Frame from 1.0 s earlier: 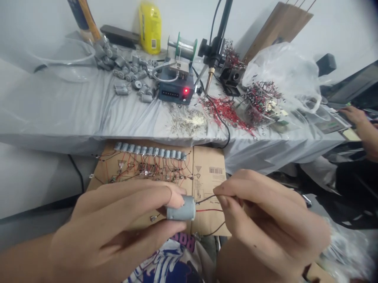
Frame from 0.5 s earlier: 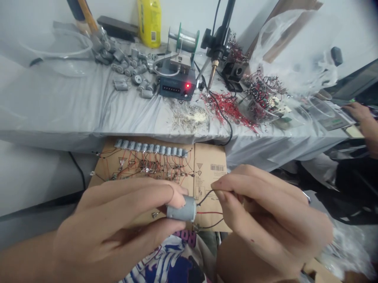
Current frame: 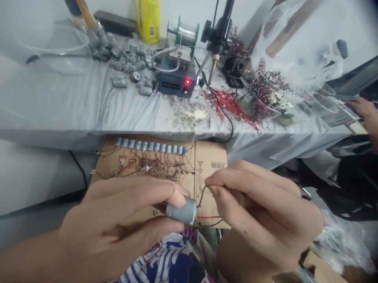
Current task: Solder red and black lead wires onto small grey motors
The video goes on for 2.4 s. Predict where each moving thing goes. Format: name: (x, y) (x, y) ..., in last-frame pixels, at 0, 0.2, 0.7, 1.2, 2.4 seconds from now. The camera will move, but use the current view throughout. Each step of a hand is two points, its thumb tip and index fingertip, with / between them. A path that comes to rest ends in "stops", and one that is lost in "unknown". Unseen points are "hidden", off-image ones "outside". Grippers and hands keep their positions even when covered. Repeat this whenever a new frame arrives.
small grey motor with red and black wires: (181, 210) (177, 204) (173, 199) (173, 195) (201, 153)
left hand: (179, 221)/(178, 203) (174, 214)/(176, 197) (162, 206)/(168, 195) (170, 195)/(175, 197) (158, 167)/(159, 169)
right hand: (216, 186)/(210, 187) (219, 192)/(213, 196) unknown

